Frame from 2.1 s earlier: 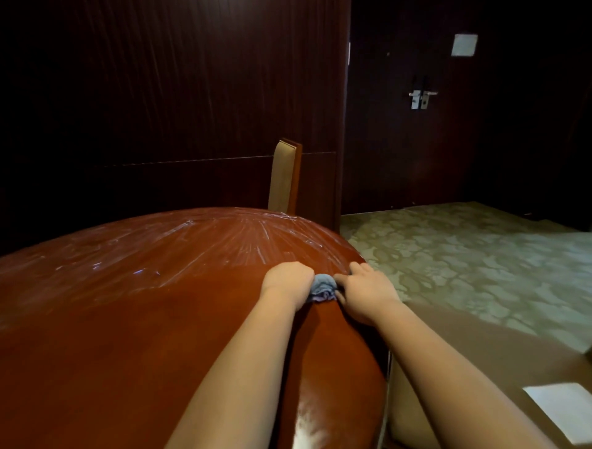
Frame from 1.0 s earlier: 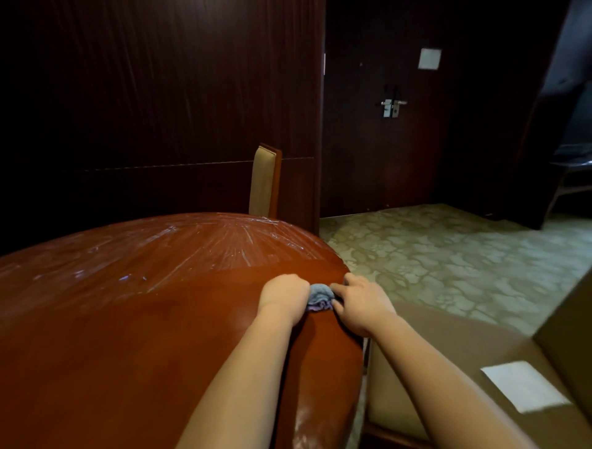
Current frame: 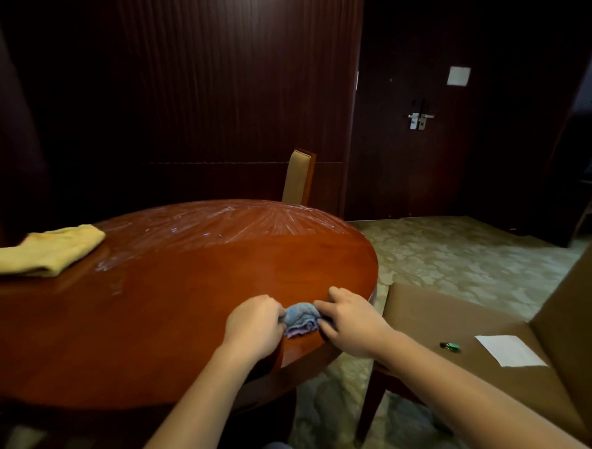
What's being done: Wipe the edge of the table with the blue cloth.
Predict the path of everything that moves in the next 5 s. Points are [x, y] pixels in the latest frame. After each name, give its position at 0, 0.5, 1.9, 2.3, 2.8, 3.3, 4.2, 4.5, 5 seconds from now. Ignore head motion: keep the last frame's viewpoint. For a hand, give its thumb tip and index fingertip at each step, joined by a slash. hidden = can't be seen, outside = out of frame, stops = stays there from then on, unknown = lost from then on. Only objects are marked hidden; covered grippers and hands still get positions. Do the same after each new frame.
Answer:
blue cloth: [301, 318] [298, 332] [288, 345] [255, 338] [197, 320] [128, 301] [125, 254] [134, 267] [182, 288]
left hand: [286, 315]/[286, 312] [272, 334]/[271, 332] [271, 350]/[269, 338] [230, 347]/[229, 330] [163, 323]/[170, 315] [91, 308]/[97, 299] [96, 252]/[101, 255] [105, 266]/[108, 266] [153, 290]/[153, 290]
right hand: [313, 317]/[314, 310] [305, 320]/[290, 306] [292, 330]/[273, 328] [267, 327]/[250, 313] [209, 313]/[207, 305] [141, 292]/[140, 286] [138, 249]/[136, 245] [148, 263]/[146, 259] [192, 284]/[188, 277]

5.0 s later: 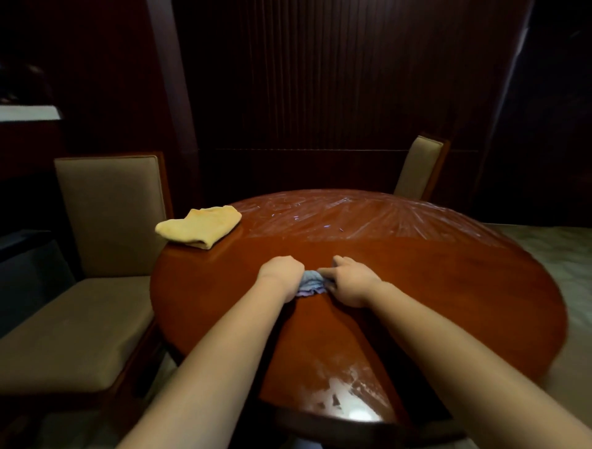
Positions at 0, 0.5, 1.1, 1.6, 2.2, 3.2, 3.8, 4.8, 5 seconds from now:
blue cloth: [312, 283] [356, 307] [348, 281] [336, 236] [332, 231] [353, 271] [416, 301] [455, 241] [455, 238]
left hand: [287, 281]/[286, 280] [325, 300]/[327, 298] [325, 271]/[324, 271] [318, 229]/[320, 227] [314, 225]/[314, 224] [333, 267]/[331, 265] [393, 298]/[389, 289] [439, 237]/[433, 235] [438, 235]/[433, 233]
right hand: [322, 281]/[316, 272] [374, 305]/[363, 291] [362, 279]/[362, 275] [344, 235]/[343, 234] [343, 230]/[338, 227] [367, 270]/[363, 264] [432, 302]/[424, 288] [466, 240]/[459, 234] [464, 236]/[458, 232]

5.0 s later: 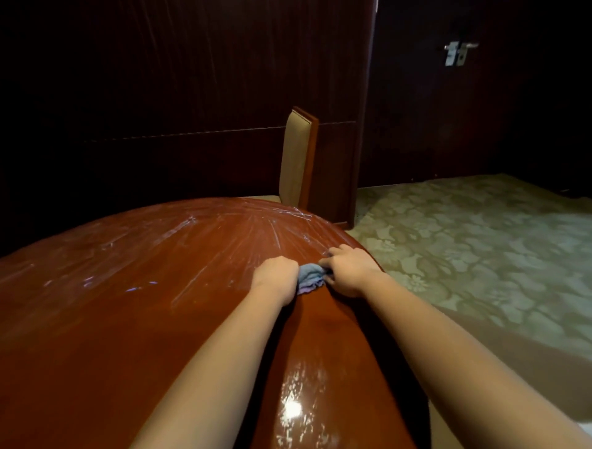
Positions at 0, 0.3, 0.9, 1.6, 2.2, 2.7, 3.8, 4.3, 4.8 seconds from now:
blue cloth: [310, 278] [310, 278] [350, 319] [387, 314] [349, 250] [365, 267] [328, 247] [317, 280] [264, 259]
left hand: [287, 281]/[284, 274] [290, 281]/[285, 278] [329, 330]/[320, 321] [367, 320]/[359, 309] [335, 251]/[329, 249] [347, 269]/[338, 267] [313, 246]/[307, 248] [299, 289]/[292, 293] [250, 264]/[244, 266]
right hand: [320, 273]/[316, 264] [321, 274]/[315, 265] [360, 313]/[352, 305] [400, 313]/[391, 300] [362, 247]/[357, 245] [376, 258]/[371, 257] [360, 263]/[351, 247] [336, 268]/[342, 278] [294, 270]/[284, 254]

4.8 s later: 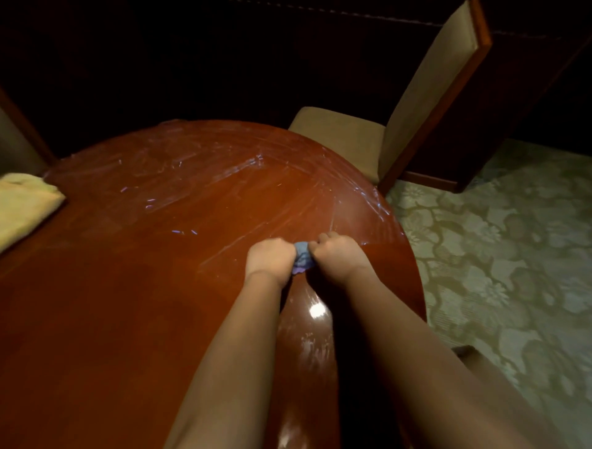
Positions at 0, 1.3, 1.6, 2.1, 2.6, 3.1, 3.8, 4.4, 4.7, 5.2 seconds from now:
blue cloth: [302, 257] outside outside [341, 421] outside [332, 422] [303, 345] [305, 345] [323, 318] [353, 271]
left hand: [284, 260]/[280, 254] outside/[264, 440] outside [302, 418]/[300, 404] [317, 445]/[312, 432] [301, 428]/[298, 415] [275, 342]/[278, 339] [278, 346]/[278, 337] [299, 327]/[296, 317] [325, 257]/[325, 261]
right hand: [330, 281]/[326, 263] [323, 442]/[318, 417] outside outside/[369, 435] outside/[363, 408] [364, 427]/[354, 403] [324, 338]/[320, 321] [324, 337]/[324, 319] [344, 341]/[347, 313] [376, 284]/[382, 293]

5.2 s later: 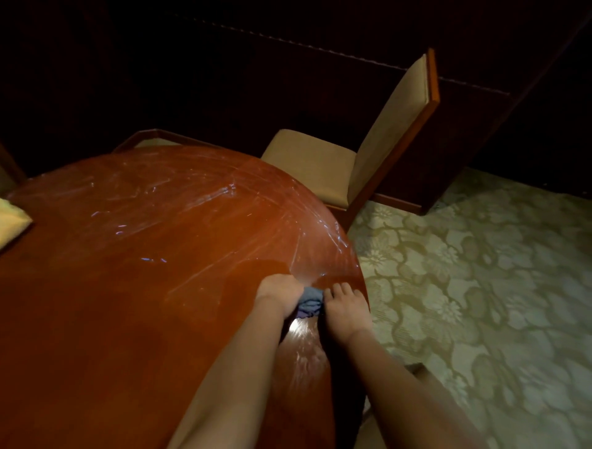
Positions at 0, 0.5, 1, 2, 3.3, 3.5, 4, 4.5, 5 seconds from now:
blue cloth: [310, 302] [328, 257] [327, 254] [336, 301] [341, 300] [346, 306] [291, 335] [267, 362] [263, 349]
left hand: [285, 289]/[286, 291] [311, 247]/[309, 248] [311, 255]/[306, 255] [314, 294]/[312, 294] [321, 293]/[316, 289] [322, 296]/[320, 292] [272, 341]/[268, 336] [236, 374]/[240, 375] [244, 354]/[233, 343]
right hand: [330, 314]/[335, 321] [349, 277]/[348, 264] [342, 248]/[338, 241] [355, 321]/[356, 306] [359, 307]/[359, 296] [368, 309]/[363, 299] [318, 345]/[317, 339] [291, 339]/[283, 326] [285, 322]/[284, 330]

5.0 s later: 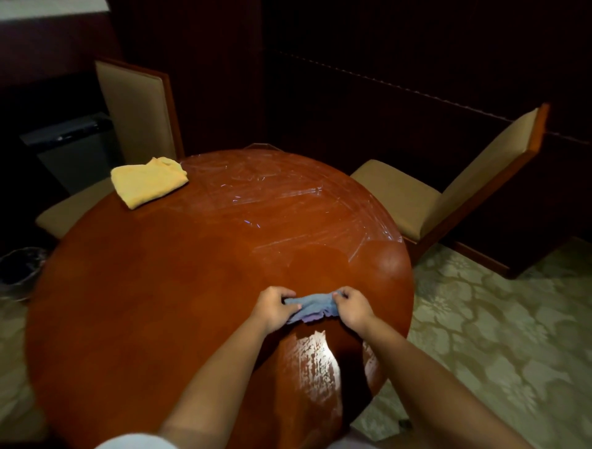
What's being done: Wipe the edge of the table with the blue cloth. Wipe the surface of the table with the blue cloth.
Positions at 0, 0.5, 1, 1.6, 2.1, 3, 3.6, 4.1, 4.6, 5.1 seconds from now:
blue cloth: [313, 307] [316, 305] [316, 301] [314, 308] [313, 312] [319, 309] [327, 323] [320, 324] [324, 314] [334, 280]
left hand: [299, 302]/[292, 294] [297, 292]/[299, 297] [304, 300]/[297, 300] [319, 313]/[313, 299] [323, 289]/[315, 300] [298, 281]/[304, 283] [320, 309]/[311, 289] [279, 306]/[287, 286] [306, 292]/[308, 268] [334, 272]/[326, 250]
right hand: [335, 294]/[332, 300] [333, 284]/[327, 299] [335, 310]/[333, 292] [340, 285]/[330, 286] [330, 290]/[326, 287] [341, 300]/[335, 286] [343, 293]/[336, 285] [314, 307]/[314, 296] [328, 301]/[331, 303] [340, 271]/[344, 251]

